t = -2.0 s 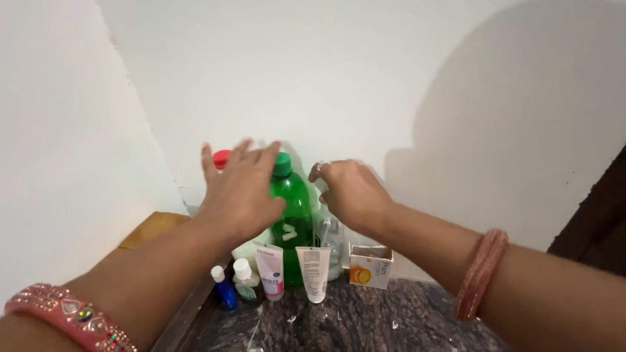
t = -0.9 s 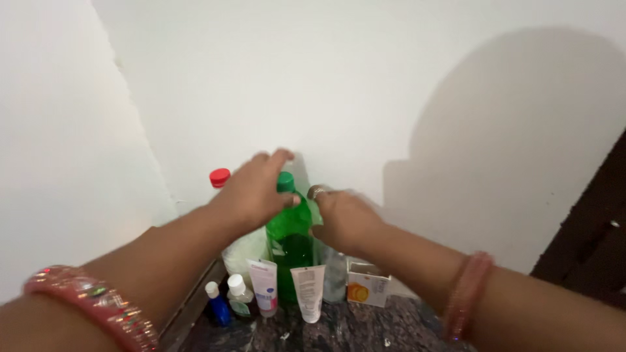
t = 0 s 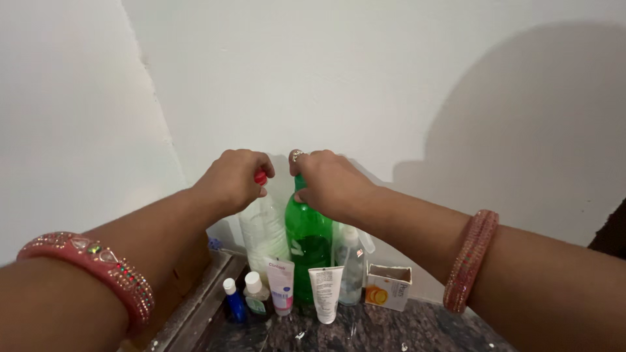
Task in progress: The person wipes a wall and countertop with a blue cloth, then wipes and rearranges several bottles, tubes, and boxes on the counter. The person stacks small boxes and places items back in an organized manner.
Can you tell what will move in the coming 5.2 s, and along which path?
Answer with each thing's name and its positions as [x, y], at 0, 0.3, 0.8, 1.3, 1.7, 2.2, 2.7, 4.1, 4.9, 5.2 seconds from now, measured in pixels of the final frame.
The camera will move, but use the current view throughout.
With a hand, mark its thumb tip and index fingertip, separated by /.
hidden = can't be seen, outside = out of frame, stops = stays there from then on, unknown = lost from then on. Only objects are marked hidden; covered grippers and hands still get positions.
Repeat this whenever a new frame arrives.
green plastic bottle: [309, 238] [308, 241] [291, 237] stops
clear bottle with red cap: [262, 233] [261, 238] [242, 235] stops
pink and white face wash tube: [281, 286] [281, 286] [281, 286] [281, 286] [282, 291] [279, 291] [270, 303] [261, 297] stops
white tube: [326, 293] [326, 293] [326, 293] [328, 306] [331, 309] [330, 303] [291, 311] [284, 305] stops
small dark bottle with white cap: [257, 295] [257, 295] [257, 295] [257, 295] [257, 295] [257, 295] [257, 295] [257, 295] [243, 295] [243, 301]
left hand: [262, 194]/[267, 176] [259, 195]/[262, 172] [254, 210]/[247, 162] [256, 259]/[264, 244] [268, 275]/[286, 247] [273, 274]/[275, 265] [260, 275]/[256, 257] [139, 215]/[126, 199] [229, 282]/[224, 269] [234, 285]/[228, 273]
right hand: [299, 199]/[298, 172] [296, 198]/[296, 172] [292, 201]/[284, 168] [306, 274]/[300, 256] [307, 276]/[307, 272] [329, 275]/[311, 276] [283, 287]/[268, 289] [199, 215]/[175, 210] [253, 278]/[253, 271] [242, 283]/[245, 270]

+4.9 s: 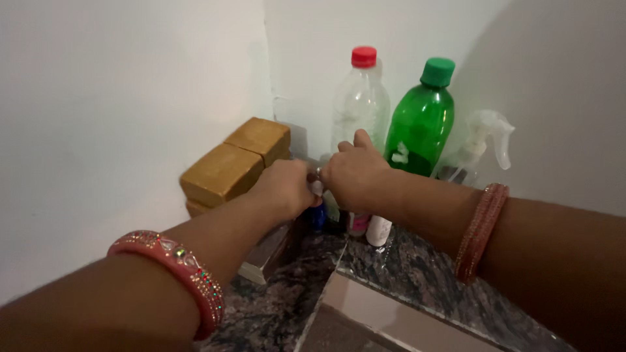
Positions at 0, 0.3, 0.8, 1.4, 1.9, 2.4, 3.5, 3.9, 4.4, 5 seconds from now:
small blue bottle: [317, 211] [317, 217] [316, 209] [310, 199] stops
brown soap block: [221, 173] [221, 173] [221, 173] [221, 173] [217, 182] [214, 191] [244, 122] [244, 117] [239, 128] [248, 122]
left hand: [321, 196]/[312, 184] [325, 199]/[315, 188] [320, 189]/[313, 176] [216, 127]/[203, 102] [212, 211]/[196, 189] [196, 216]/[182, 192] [253, 160]/[215, 126] [245, 156]/[213, 120] [208, 164]/[184, 124] [200, 255]/[187, 224]
right hand: [346, 195]/[344, 190] [336, 198]/[336, 187] [345, 182]/[348, 176] [272, 98]/[271, 89] [242, 204]/[209, 175] [239, 214]/[201, 184] [266, 140]/[226, 88] [244, 148]/[233, 98] [240, 149]/[231, 83] [225, 259]/[233, 197]

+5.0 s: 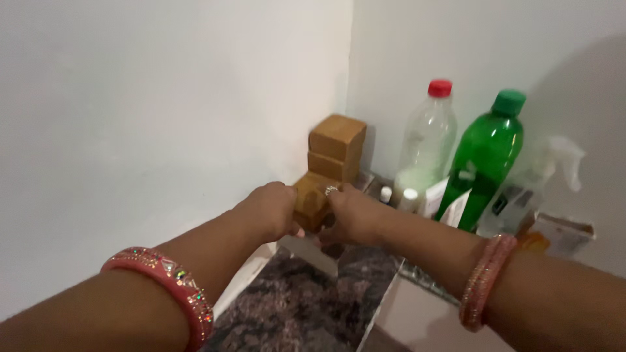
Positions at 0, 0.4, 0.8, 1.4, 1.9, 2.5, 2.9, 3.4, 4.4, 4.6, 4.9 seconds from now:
brown soap block: [311, 198] [307, 201] [312, 203] [340, 186] [395, 68] [339, 86] [336, 97] [338, 100] [340, 102] [340, 104] [341, 94]
left hand: [298, 237]/[287, 211] [294, 238]/[292, 211] [290, 235]/[296, 213] [298, 136]/[304, 94] [336, 56]/[330, 18] [328, 101]/[315, 82] [347, 112]/[310, 114] [328, 62]/[331, 97] [312, 73]/[321, 96] [316, 78]/[323, 102] [334, 88]/[322, 105]
right hand: [321, 241]/[326, 193] [310, 241]/[325, 196] [301, 234]/[328, 202] [338, 192]/[355, 125] [396, 64]/outside [340, 103]/[351, 71] [335, 69]/[343, 80] [343, 67]/[338, 93] [343, 80]/[340, 110] [361, 73]/[351, 107] [389, 71]/[358, 99]

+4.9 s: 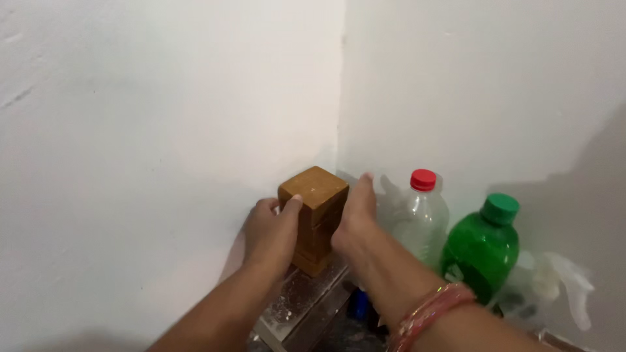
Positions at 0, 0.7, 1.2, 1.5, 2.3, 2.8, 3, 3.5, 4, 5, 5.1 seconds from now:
brown soap block: [313, 193] [333, 189] [324, 174] [325, 172] [322, 206] stops
left hand: [296, 199]/[288, 205] [315, 199]/[320, 161] [340, 208]/[345, 178] [343, 208]/[347, 178] [548, 223]/[516, 224] [571, 327]/[541, 326] [558, 339]/[534, 338] [525, 332]/[499, 332] [523, 335]/[498, 319] outside outside
right hand: [371, 172]/[338, 189] [353, 206]/[340, 201] [353, 202]/[330, 198] [353, 202]/[328, 194] [606, 248]/[584, 253] outside outside/[612, 347] outside outside outside/[462, 340] outside/[466, 338]

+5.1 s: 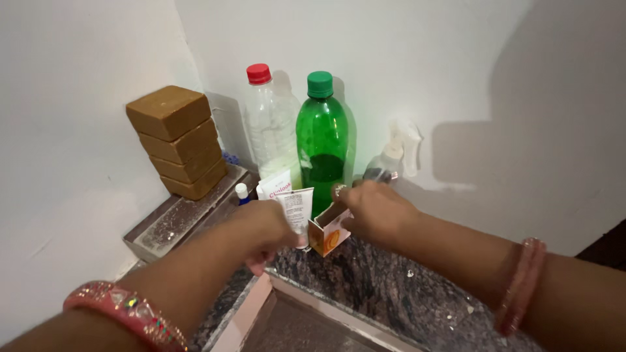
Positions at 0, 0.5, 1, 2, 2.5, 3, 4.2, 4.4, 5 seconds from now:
left hand: [302, 242]/[279, 244] [305, 232]/[292, 234] [308, 222]/[304, 222] [132, 207]/[129, 212] outside outside outside outside outside
right hand: [345, 223]/[335, 205] [339, 231]/[347, 217] [336, 225]/[345, 217] [183, 139]/[196, 139] outside outside outside/[152, 324] outside/[135, 335] outside

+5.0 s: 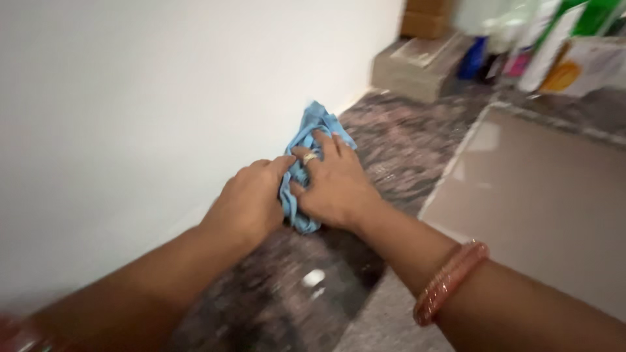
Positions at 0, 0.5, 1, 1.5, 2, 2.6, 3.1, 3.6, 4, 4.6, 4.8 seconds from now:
blue cloth: [308, 152] [217, 221] [313, 259] [315, 133] [331, 145] [419, 106] [557, 107] [542, 115] outside hidden hidden
left hand: [275, 201]/[292, 163] [195, 224]/[225, 190] [222, 208]/[239, 195] [249, 198]/[244, 175] [282, 186]/[279, 181] [369, 105]/[359, 111] [489, 125]/[494, 105] [499, 122]/[504, 112] [487, 110]/[494, 111] [482, 25]/[487, 22] [507, 62]/[528, 19]
right hand: [290, 187]/[301, 147] [138, 312]/[180, 243] [342, 274]/[342, 244] [314, 181]/[322, 151] [315, 188]/[340, 154] [424, 144]/[427, 114] [568, 128]/[545, 101] [544, 141]/[527, 115] outside/[623, 156] [478, 99]/[472, 74] [528, 125]/[537, 67]

